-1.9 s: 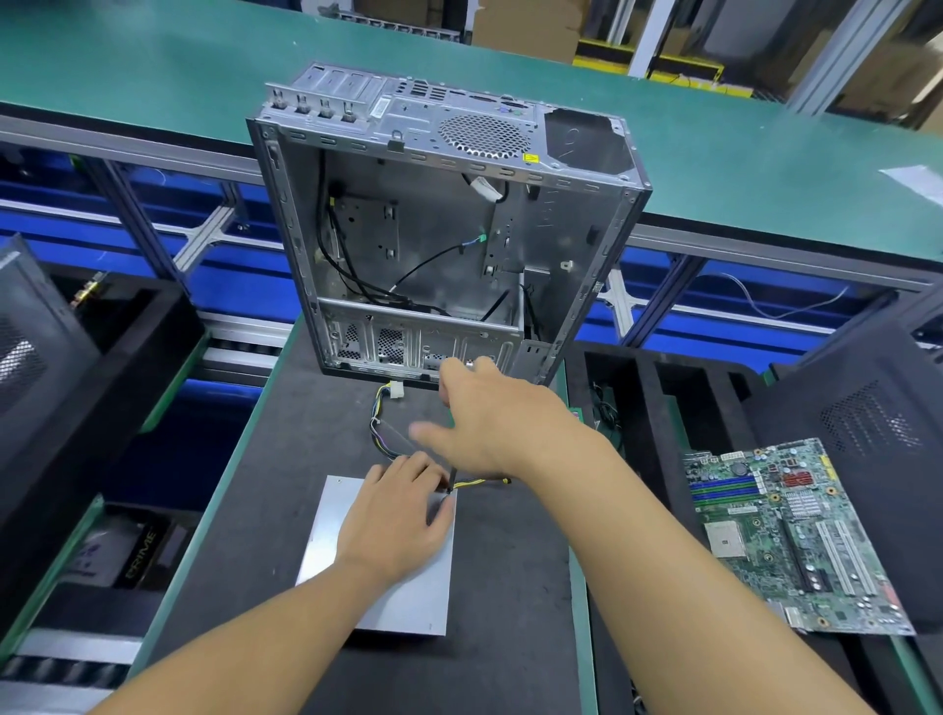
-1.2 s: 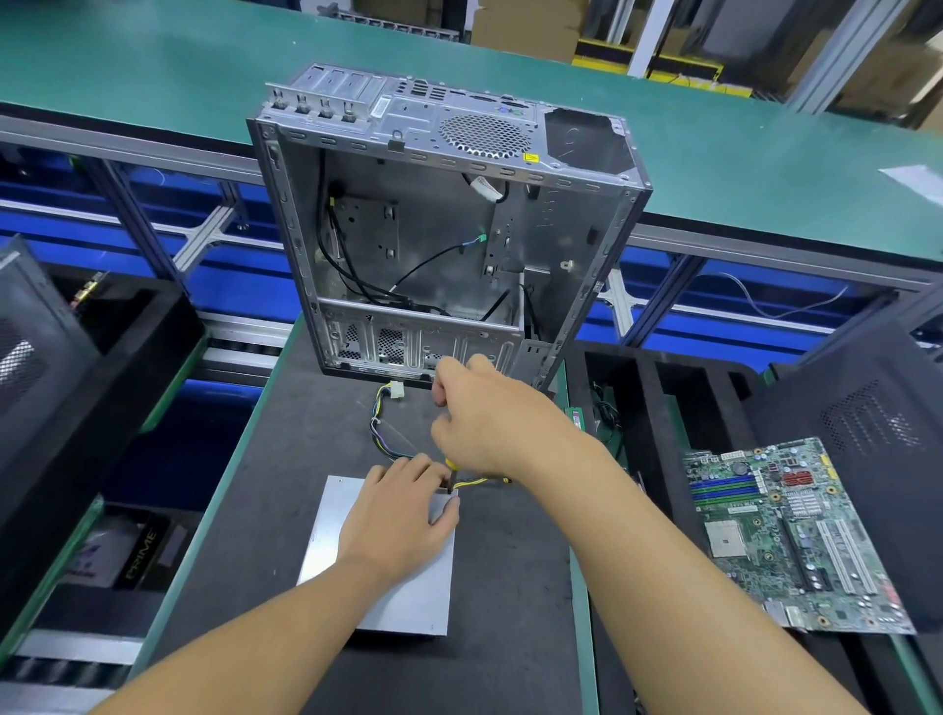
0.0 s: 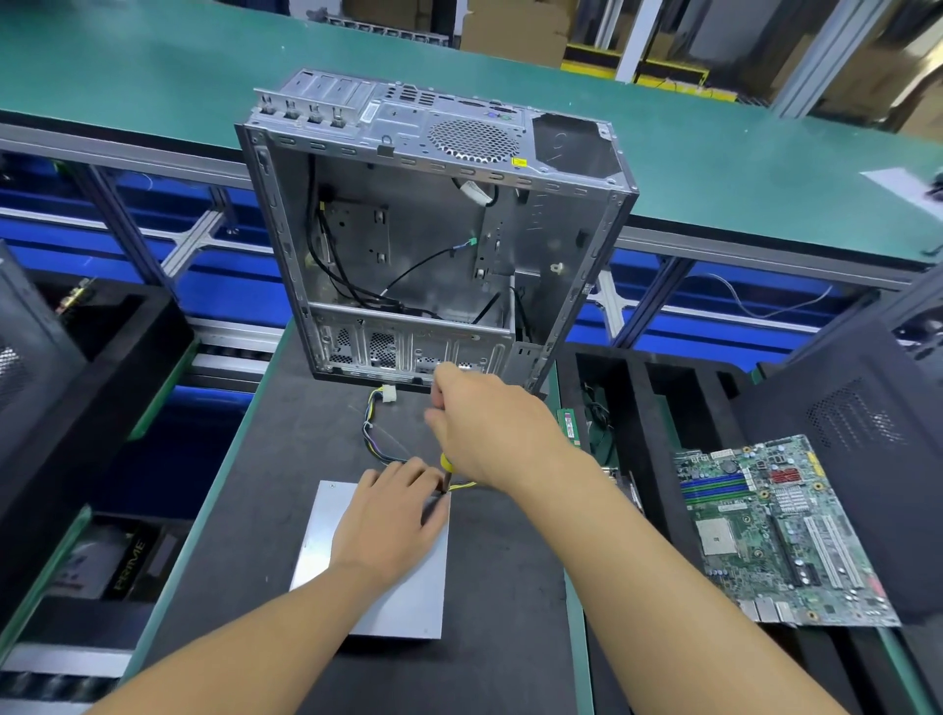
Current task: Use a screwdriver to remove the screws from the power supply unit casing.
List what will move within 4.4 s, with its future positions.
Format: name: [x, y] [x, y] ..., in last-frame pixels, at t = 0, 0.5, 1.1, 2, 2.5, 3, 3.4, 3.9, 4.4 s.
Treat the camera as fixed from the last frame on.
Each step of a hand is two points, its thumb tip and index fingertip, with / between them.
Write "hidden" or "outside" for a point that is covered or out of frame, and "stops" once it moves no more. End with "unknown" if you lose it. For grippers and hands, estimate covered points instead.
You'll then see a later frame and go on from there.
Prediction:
gray power supply unit with cables: [371, 560] [372, 559] [372, 561] [387, 539] [387, 539] [387, 539] [375, 565] [366, 489] [364, 485]
green and yellow screwdriver: [446, 463] hidden hidden [743, 577] [858, 691] [697, 555] [498, 453] [454, 453] [457, 460]
left hand: [440, 492]/[436, 495] [439, 495]/[433, 506] [437, 494]/[433, 510] [612, 565]/[632, 580] [688, 604]/[679, 611] [582, 547]/[592, 542] [402, 646]/[473, 541] [438, 524]/[457, 485] [433, 525]/[431, 519]
right hand: [434, 409]/[446, 400] [452, 421]/[446, 406] [434, 427]/[444, 406] [765, 539]/[766, 544] [881, 661]/[881, 661] [689, 511]/[719, 510] [495, 410]/[505, 407] [457, 408]/[465, 408] [463, 419]/[470, 420]

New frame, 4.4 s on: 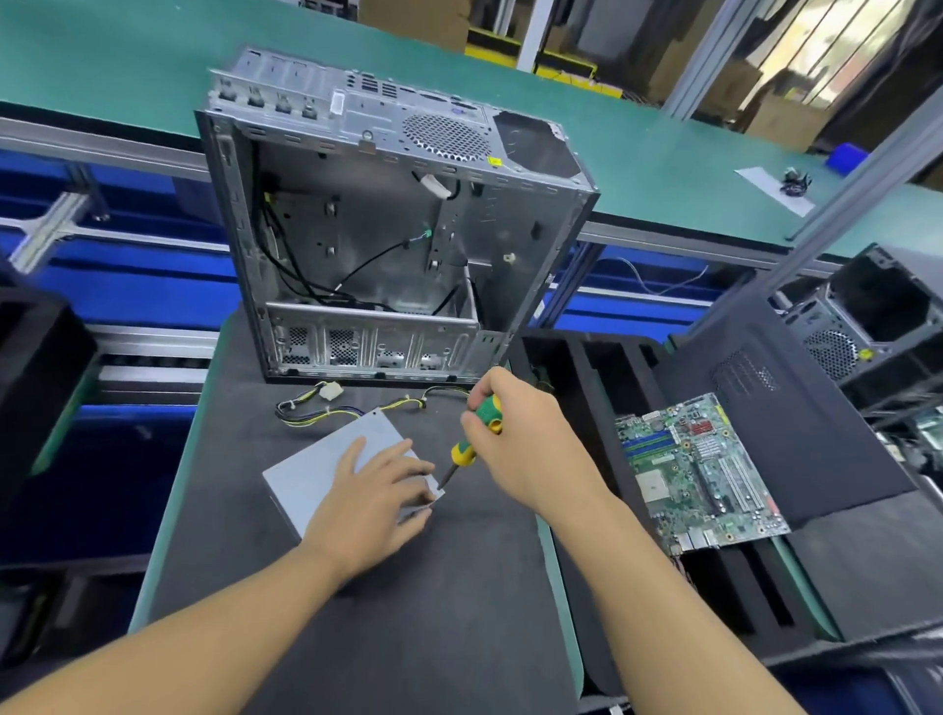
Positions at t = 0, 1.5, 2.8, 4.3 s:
green and yellow screwdriver: [467, 448] [462, 459] [445, 460] [443, 461]
left hand: [425, 514]/[423, 508] [411, 493]/[435, 466] [433, 500]/[428, 464] [432, 504]/[421, 471]
right hand: [467, 409]/[476, 409] [446, 413]/[498, 419] [441, 426]/[454, 418] [444, 443]/[441, 420]

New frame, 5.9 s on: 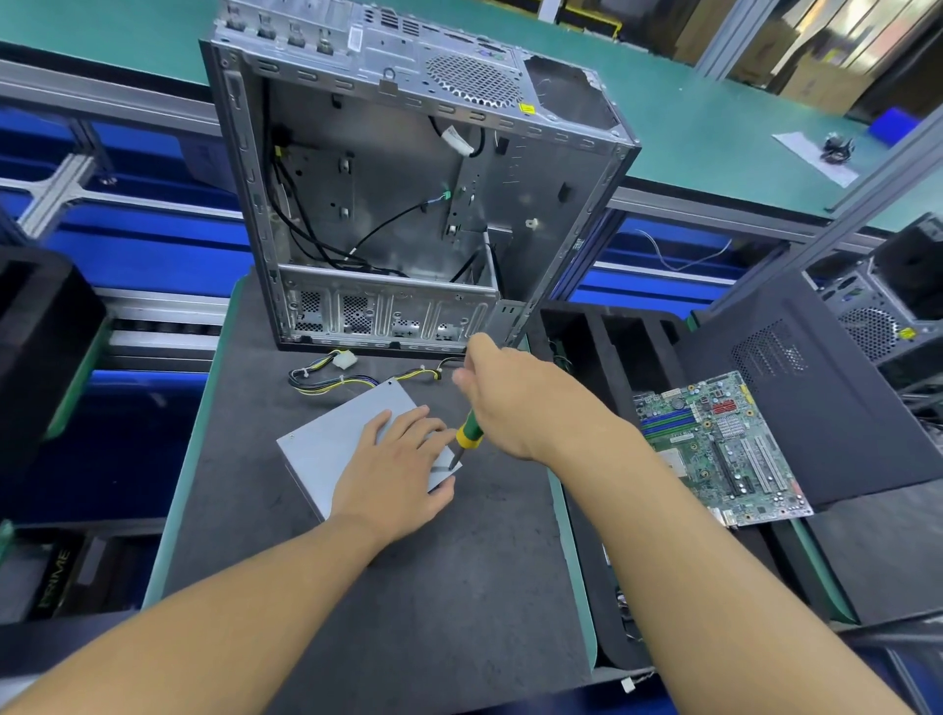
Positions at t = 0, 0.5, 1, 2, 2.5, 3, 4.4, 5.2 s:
left hand: [449, 476]/[445, 442] [450, 471]/[444, 436] [450, 473]/[441, 442] [450, 473]/[440, 444] [450, 473]/[442, 444] [447, 478]/[436, 452] [448, 477]/[438, 467] [446, 475]/[440, 464]
right hand: [456, 370]/[477, 378] [467, 383]/[476, 378] [468, 397]/[464, 380] [464, 387]/[465, 376] [466, 403]/[470, 382] [460, 408]/[458, 373] [459, 413]/[459, 383] [470, 375]/[477, 369]

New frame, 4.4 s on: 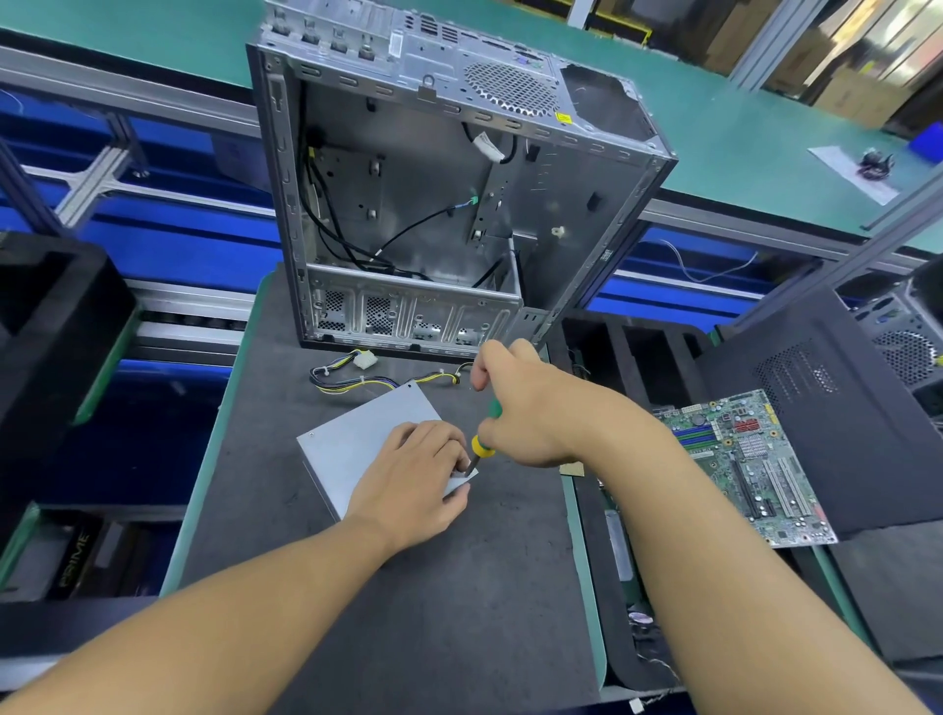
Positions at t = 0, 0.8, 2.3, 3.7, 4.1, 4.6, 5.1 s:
left hand: [464, 484]/[455, 475] [462, 482]/[457, 471] [466, 479]/[471, 457] [467, 482]/[462, 474] stops
right hand: [481, 423]/[483, 393] [494, 385]/[501, 379] [491, 383]/[508, 386] [483, 379]/[480, 383] [484, 382]/[493, 379] [500, 406]/[501, 390] [491, 398]/[494, 385]

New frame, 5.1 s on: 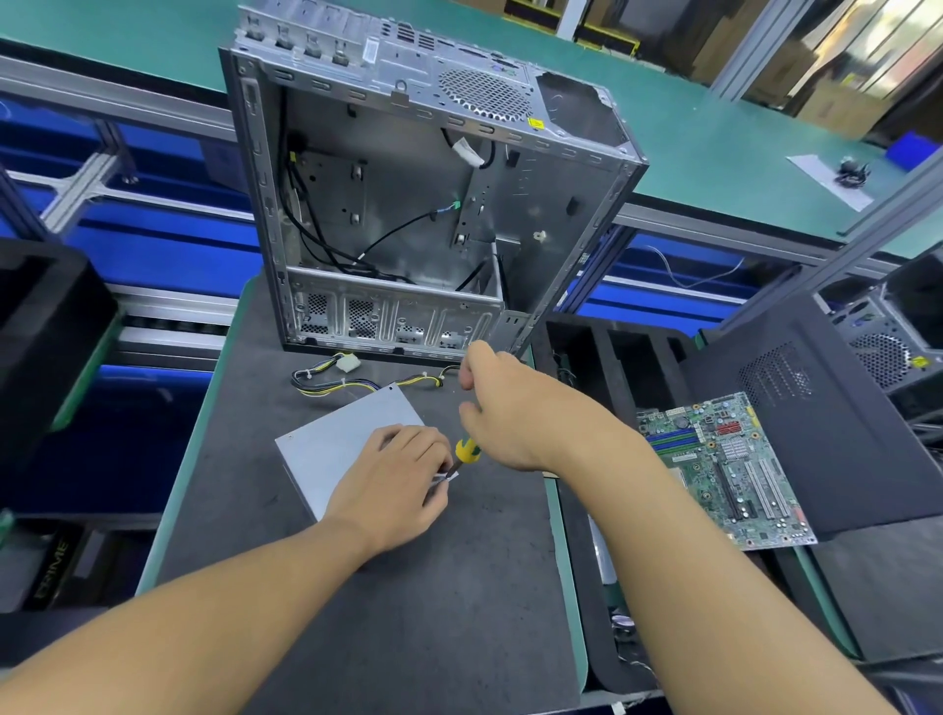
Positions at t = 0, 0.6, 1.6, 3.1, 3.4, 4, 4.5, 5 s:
green and yellow screwdriver: [469, 448] [468, 440] [467, 445] [668, 514] [569, 474] [518, 461] [472, 462] [471, 467]
left hand: [443, 483]/[438, 474] [440, 489]/[436, 474] [443, 484]/[435, 479] [468, 507]/[478, 453] [421, 516]/[436, 416] [439, 476]/[455, 445] [423, 526]/[435, 504] [429, 511]/[435, 503]
right hand: [466, 399]/[469, 387] [463, 431]/[466, 397] [452, 416]/[463, 408] [677, 473]/[683, 473] [576, 440]/[580, 438] [519, 417]/[530, 415] [471, 420]/[480, 416] [467, 427]/[482, 421]

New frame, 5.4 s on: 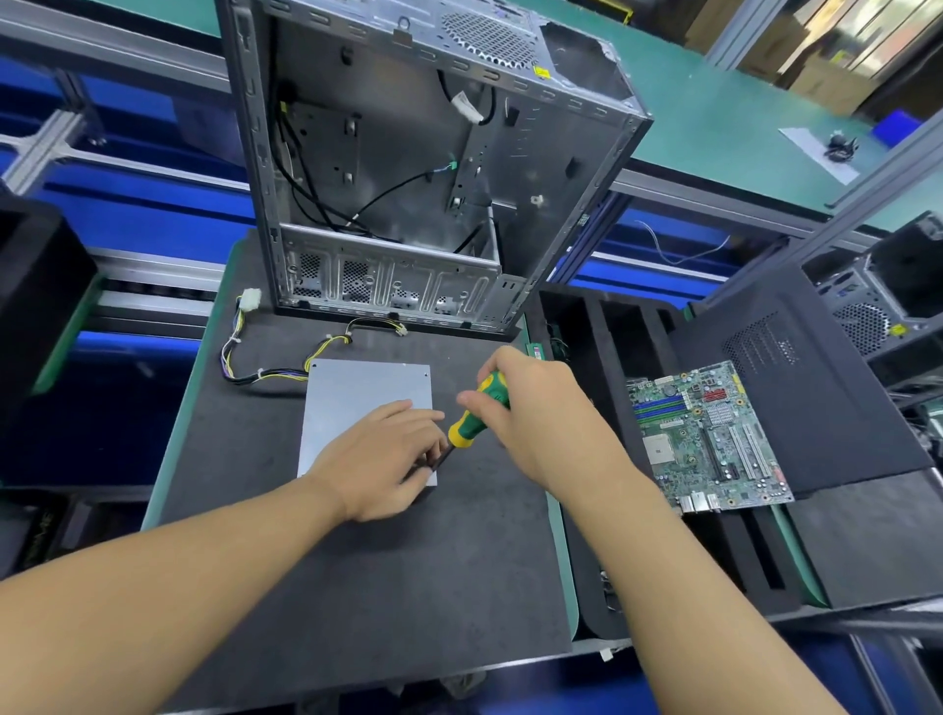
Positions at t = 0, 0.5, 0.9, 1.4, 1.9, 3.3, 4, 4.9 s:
green and yellow screwdriver: [469, 425] [467, 432] [463, 427] [453, 445] [458, 432] [438, 439] [459, 440] [470, 442]
left hand: [423, 467]/[427, 466] [401, 460]/[425, 460] [423, 471]/[428, 468] [386, 444]/[415, 437] [427, 473]/[425, 466] [396, 456]/[421, 454] [427, 483]/[439, 459] [431, 485]/[430, 454]
right hand: [456, 390]/[480, 383] [458, 386]/[503, 394] [449, 394]/[477, 387] [465, 401]/[496, 407] [446, 403]/[470, 392] [439, 423]/[422, 422] [445, 378]/[479, 387] [476, 416]/[494, 400]

